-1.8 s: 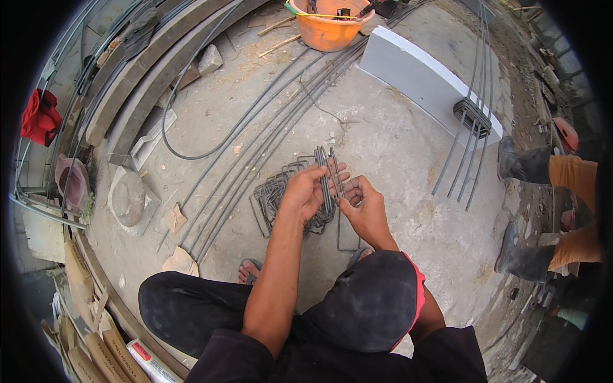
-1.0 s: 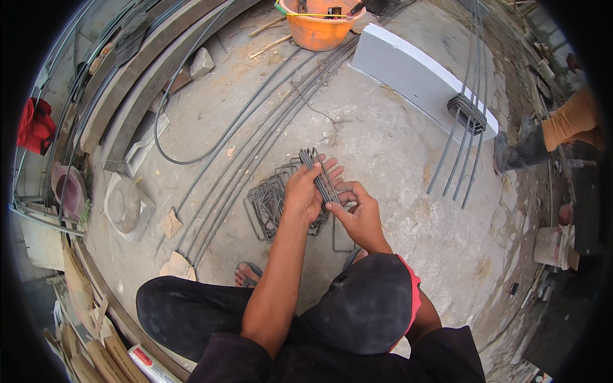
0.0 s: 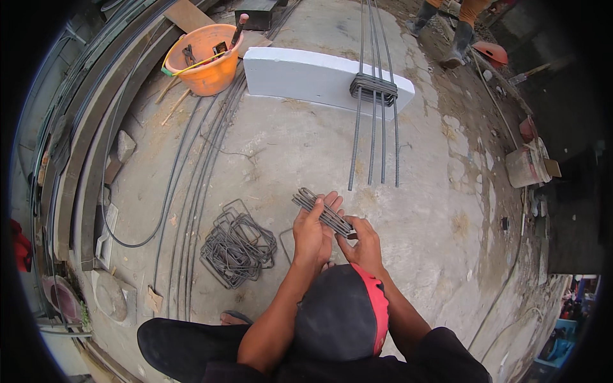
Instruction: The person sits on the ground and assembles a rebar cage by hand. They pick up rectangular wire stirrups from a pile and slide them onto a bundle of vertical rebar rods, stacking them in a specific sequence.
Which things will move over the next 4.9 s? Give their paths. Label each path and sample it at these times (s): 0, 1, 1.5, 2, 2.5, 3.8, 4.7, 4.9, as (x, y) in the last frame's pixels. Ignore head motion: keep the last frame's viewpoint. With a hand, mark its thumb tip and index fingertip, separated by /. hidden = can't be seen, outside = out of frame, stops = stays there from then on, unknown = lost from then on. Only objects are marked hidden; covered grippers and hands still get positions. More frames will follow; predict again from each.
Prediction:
stack of rectangular wire stirrups: (324, 213) (382, 184) (378, 178) (374, 176) (382, 137) (372, 139) stops
stack of rectangular wire stirrups: hidden hidden hidden hidden hidden hidden (197, 214) (213, 200)
rectangular wire stirrup: hidden hidden hidden hidden hidden (261, 222) (275, 210) (256, 201)
left hand: (318, 200)/(321, 196) (383, 180)/(382, 179) (378, 181)/(380, 185) (357, 173)/(340, 170) (372, 127)/(357, 129) (235, 239)/(232, 246) (192, 208)/(204, 220) (197, 201)/(206, 218)
right hand: (339, 237)/(344, 219) (399, 192)/(402, 182) (397, 190)/(397, 175) (393, 180)/(390, 174) (404, 140)/(396, 144) (263, 224)/(269, 221) (283, 218)/(282, 218) (279, 203)/(274, 201)

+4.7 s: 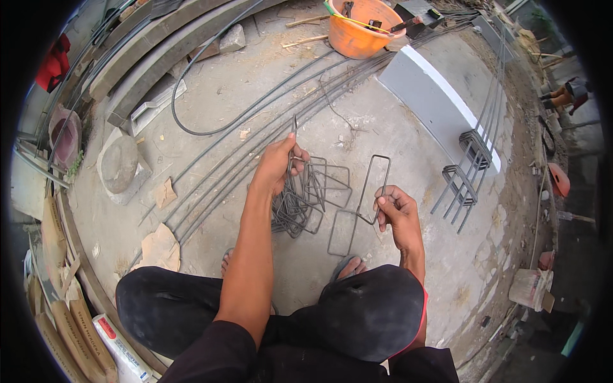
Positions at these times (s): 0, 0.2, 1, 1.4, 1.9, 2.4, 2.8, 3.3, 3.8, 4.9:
stack of rectangular wire stirrups: (293, 144) (327, 143) (306, 152) (305, 148) (322, 150) (322, 158) (293, 156) (298, 165) (318, 171) (321, 161)
rectangular wire stirrup: (342, 233) (342, 233) (342, 233) (342, 233) (342, 233) (342, 233) (342, 232) (370, 214) (380, 173) hidden
rectangular wire stirrup: (374, 189) (372, 171) hidden hidden hidden hidden hidden hidden hidden hidden
rectangular wire stirrup: hidden hidden (332, 194) (332, 184) (368, 159) hidden hidden hidden hidden hidden
rectangular wire stirrup: hidden hidden hidden hidden hidden hidden (378, 187) (378, 187) (378, 187) (356, 193)
left hand: (292, 135)/(297, 153) (308, 132)/(308, 153) (312, 144)/(317, 143) (310, 145)/(314, 139) (317, 149)/(325, 144) (323, 146)/(328, 145) (291, 136)/(301, 136) (299, 141)/(307, 142) (318, 153)/(324, 155) (325, 157)/(325, 148)
right hand: (377, 200)/(375, 199) (390, 186)/(388, 182) (346, 205)/(348, 198) (352, 200)/(352, 197) (380, 183)/(377, 171) (350, 194)/(351, 186) (333, 256)/(338, 248) (379, 218)/(382, 210) (398, 186)/(393, 177) (351, 204)/(352, 200)

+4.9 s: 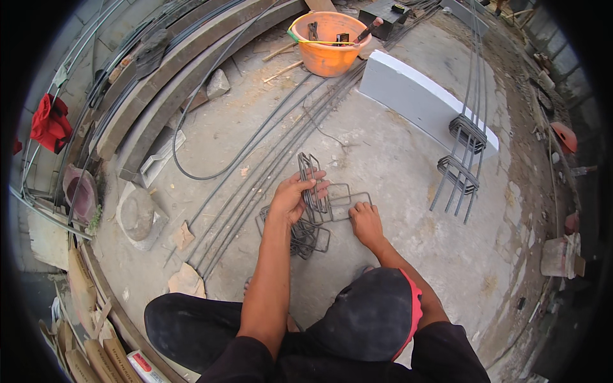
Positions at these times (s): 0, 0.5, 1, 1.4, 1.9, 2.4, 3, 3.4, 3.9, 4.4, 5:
stack of rectangular wire stirrups: (313, 184) (312, 184) (310, 180) (319, 191) (301, 186) (302, 180) (304, 182) (323, 181) (334, 185) (340, 186) (340, 187)
rectangular wire stirrup: (350, 207) (364, 183) (353, 180) hidden hidden hidden hidden hidden hidden hidden hidden
rectangular wire stirrup: (332, 195) (332, 195) (332, 195) (330, 198) (329, 199) (337, 189) (335, 160) hidden hidden hidden hidden
left hand: (314, 180)/(315, 171) (319, 181)/(320, 172) (314, 180)/(316, 171) (325, 186)/(326, 181) (302, 181)/(302, 166) (308, 184)/(308, 162) (310, 184)/(309, 163) (325, 186)/(328, 166) (335, 189)/(340, 175) (338, 191)/(344, 175) (340, 193)/(348, 179)
right hand: (354, 217)/(355, 214) (366, 179)/(361, 180) (356, 178)/(352, 179) (335, 187)/(334, 189) (342, 210)/(341, 206) (366, 197)/(368, 197) (362, 182)/(363, 184) (345, 188)/(346, 189) (339, 193)/(340, 198) (346, 193)/(346, 198) (343, 196)/(345, 200)

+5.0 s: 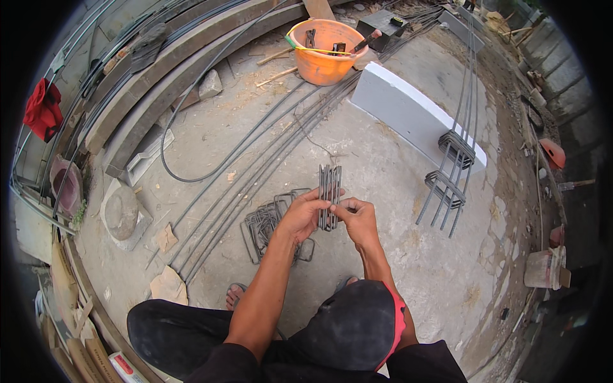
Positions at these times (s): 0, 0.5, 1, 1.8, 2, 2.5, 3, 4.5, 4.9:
stack of rectangular wire stirrups: (329, 197) (328, 199) (274, 179) (333, 182) (339, 183) (367, 199) (407, 250) (441, 229) (441, 225)
left hand: (329, 204)/(337, 190) (333, 200)/(339, 194) (282, 170)/(286, 165) (336, 178)/(348, 173) (348, 183)/(359, 179) (367, 199)/(374, 201) (408, 253)/(408, 260) (426, 223)/(429, 216) (421, 215)/(429, 207)
right hand: (332, 207)/(333, 210) (331, 210)/(332, 210) (336, 220)/(341, 217) (340, 219)/(361, 192) (360, 209)/(371, 193) (371, 186)/(369, 193) (420, 259)/(423, 251) (448, 240)/(451, 232) (447, 240)/(451, 232)

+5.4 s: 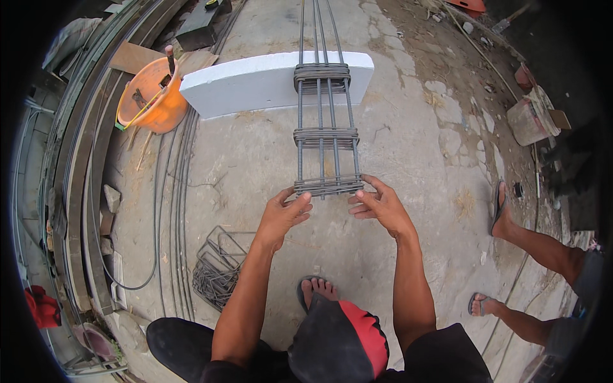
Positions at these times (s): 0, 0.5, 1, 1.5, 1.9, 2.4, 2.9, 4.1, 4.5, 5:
stack of rectangular wire stirrups: (326, 138) (326, 125) (323, 93) stops
stack of rectangular wire stirrups: (329, 186) (327, 136) (324, 103) (321, 109) stops
small bunch of wire stirrups: hidden hidden hidden hidden hidden (227, 277) (195, 254) (181, 270) (183, 267) (191, 265)
rectangular wire stirrup: hidden hidden hidden (234, 246) (236, 243) (235, 250) (208, 251) hidden hidden hidden
rectangular wire stirrup: hidden hidden hidden (220, 251) (220, 251) (220, 251) (220, 251) (234, 243) (217, 231) (201, 270)
left hand: (308, 192)/(296, 191) (308, 136)/(295, 146) (309, 101)/(292, 117) (187, 240)/(198, 244) (242, 272)/(240, 268) (220, 274)/(222, 274) (187, 248)/(197, 241) (168, 259)/(177, 251) (170, 258)/(179, 250) (180, 262)/(191, 256)
right hand: (359, 188)/(364, 177) (356, 140)/(358, 142) (356, 101)/(355, 110) (305, 255)/(307, 252) (252, 250)/(249, 245) (251, 243)/(253, 243) (226, 251)/(228, 249) (250, 263)/(247, 259) (233, 239)/(234, 235) (190, 249)/(196, 250)

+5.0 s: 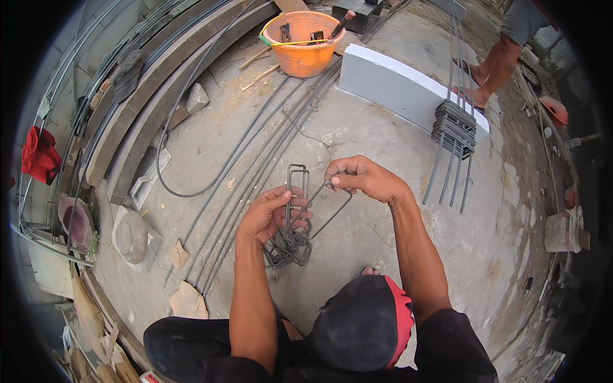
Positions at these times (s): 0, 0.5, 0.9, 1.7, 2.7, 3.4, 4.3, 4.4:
small bunch of wire stirrups: (297, 199) (285, 194) (253, 196) (262, 198) (270, 201) (276, 200) (260, 194) (264, 190)
rectangular wire stirrup: hidden hidden (295, 213) (316, 162) (284, 213) hidden hidden hidden
rectangular wire stirrup: hidden hidden hidden hidden hidden (297, 212) (473, 143) (484, 139)
left hand: (289, 190)/(301, 192) (279, 183)/(287, 182) (250, 183)/(256, 179) (258, 184)/(266, 180) (263, 185)/(271, 185) (276, 188)/(279, 186) (262, 183)/(264, 175) (266, 181)/(268, 174)
right hand: (330, 181)/(329, 186) (325, 168)/(326, 167) (294, 234)/(299, 230) (351, 176)/(344, 186) (297, 222)/(298, 231) (297, 222)/(300, 230) (474, 161)/(465, 152) (484, 153)/(476, 148)

